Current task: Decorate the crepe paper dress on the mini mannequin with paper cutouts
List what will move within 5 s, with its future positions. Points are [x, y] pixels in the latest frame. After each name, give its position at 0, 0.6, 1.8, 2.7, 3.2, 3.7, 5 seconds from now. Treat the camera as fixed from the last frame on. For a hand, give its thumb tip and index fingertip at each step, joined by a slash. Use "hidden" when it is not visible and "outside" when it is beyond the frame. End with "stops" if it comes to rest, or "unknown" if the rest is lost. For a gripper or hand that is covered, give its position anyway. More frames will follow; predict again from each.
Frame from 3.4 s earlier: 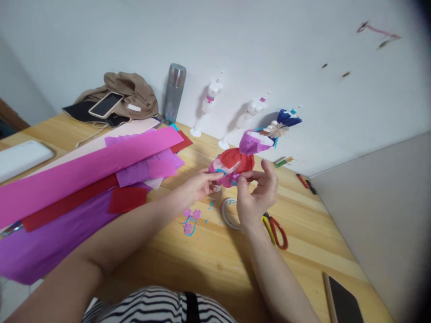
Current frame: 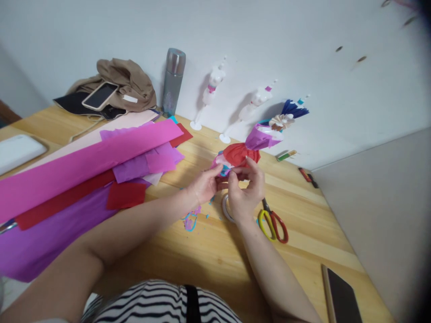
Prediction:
left hand: [221, 164]/[227, 164] [223, 163]/[222, 167] [228, 170]/[224, 171] [229, 169]/[225, 171] [230, 171]/[225, 172] [228, 170]/[221, 173] [231, 171]/[226, 171]
right hand: [233, 171]/[244, 158] [228, 179]/[223, 172] [227, 183]/[220, 171] [228, 184]/[223, 169] [229, 186]/[223, 170] [230, 187]/[223, 172] [237, 182]/[227, 172]

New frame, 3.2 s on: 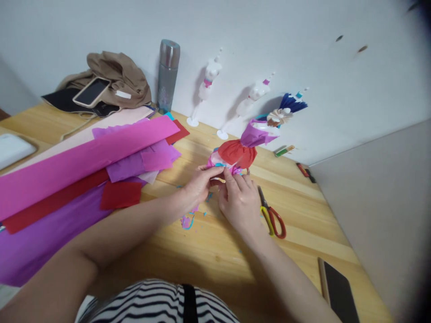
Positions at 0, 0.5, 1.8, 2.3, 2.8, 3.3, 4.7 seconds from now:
right hand: [226, 184]/[220, 167] [227, 184]/[219, 170] [234, 179]/[224, 169] [232, 179]/[222, 169] [234, 178]/[222, 170] [235, 178]/[226, 170] [231, 166]/[230, 171]

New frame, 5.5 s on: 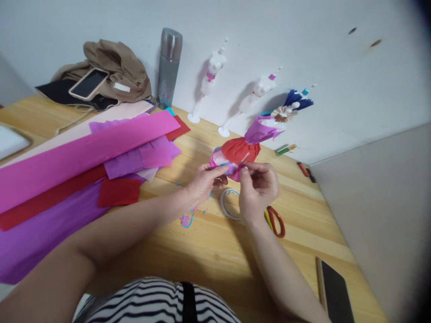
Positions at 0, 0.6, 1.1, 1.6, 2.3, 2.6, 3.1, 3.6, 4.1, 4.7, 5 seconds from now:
left hand: [230, 166]/[227, 168] [228, 165]/[228, 166] [224, 161]/[229, 165] [219, 153]/[224, 168] [226, 160]/[224, 166] [230, 168]/[227, 170] [227, 168]/[224, 171] [228, 168]/[226, 169] stops
right hand: [242, 168]/[240, 169] [231, 178]/[227, 167] [228, 180]/[221, 169] [233, 176]/[231, 175] [234, 172]/[232, 173] [237, 170]/[233, 170] [230, 178]/[225, 169] [230, 175]/[225, 166] [233, 176]/[231, 167] [230, 178]/[228, 168] [236, 177]/[233, 168]

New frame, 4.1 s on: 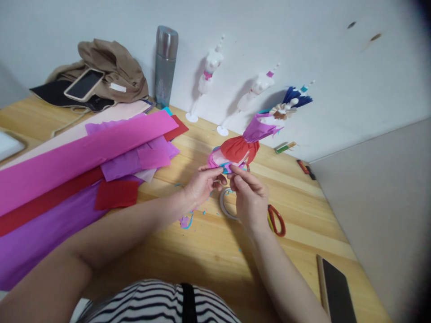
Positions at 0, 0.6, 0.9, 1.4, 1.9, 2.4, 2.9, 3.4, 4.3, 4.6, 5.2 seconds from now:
left hand: [227, 168]/[224, 170] [230, 168]/[225, 170] [230, 168]/[226, 169] [226, 162]/[224, 167] [223, 159]/[222, 168] [231, 167]/[224, 174] [231, 162]/[223, 169] [230, 161]/[222, 167] [223, 159]/[216, 165] [223, 160]/[217, 165] [226, 161]/[219, 169]
right hand: [232, 176]/[230, 167] [229, 178]/[227, 168] [234, 177]/[232, 167] [229, 180]/[227, 171] [228, 186]/[219, 178] [229, 185]/[224, 173] [231, 183]/[228, 175] [251, 175]/[248, 171] [236, 163]/[232, 161] [235, 163]/[232, 163] [252, 163]/[252, 169]

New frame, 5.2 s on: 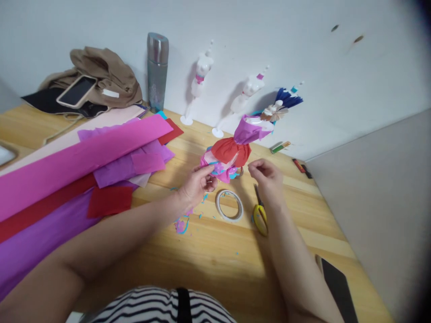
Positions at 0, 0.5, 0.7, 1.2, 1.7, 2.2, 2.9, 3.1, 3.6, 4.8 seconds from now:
tiny white bead: [249, 166] [226, 173] [222, 171] [221, 172] [221, 172] [221, 173] hidden hidden hidden hidden
right hand: [246, 164]/[247, 170] [226, 171]/[225, 177] [225, 170]/[222, 175] [223, 171]/[221, 176] [223, 171]/[222, 179] [221, 172]/[221, 180] [223, 172]/[221, 178] [224, 172]/[223, 177] [223, 171]/[224, 177] [229, 172]/[230, 179]

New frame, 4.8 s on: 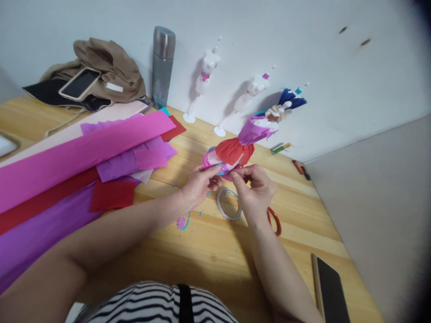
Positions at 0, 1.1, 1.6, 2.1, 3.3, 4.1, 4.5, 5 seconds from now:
left hand: [226, 163]/[222, 169] [227, 168]/[220, 172] [225, 165]/[220, 171] [225, 166]/[221, 170] [226, 167]/[222, 170] [219, 173]/[217, 177] [223, 179]/[217, 179] [223, 166]/[214, 168]
right hand: [232, 171]/[233, 177] [231, 181]/[223, 176] [230, 180]/[224, 177] [229, 179]/[222, 173] [232, 171]/[232, 178] [249, 166]/[251, 177] [250, 165]/[250, 177] [244, 164]/[246, 165]

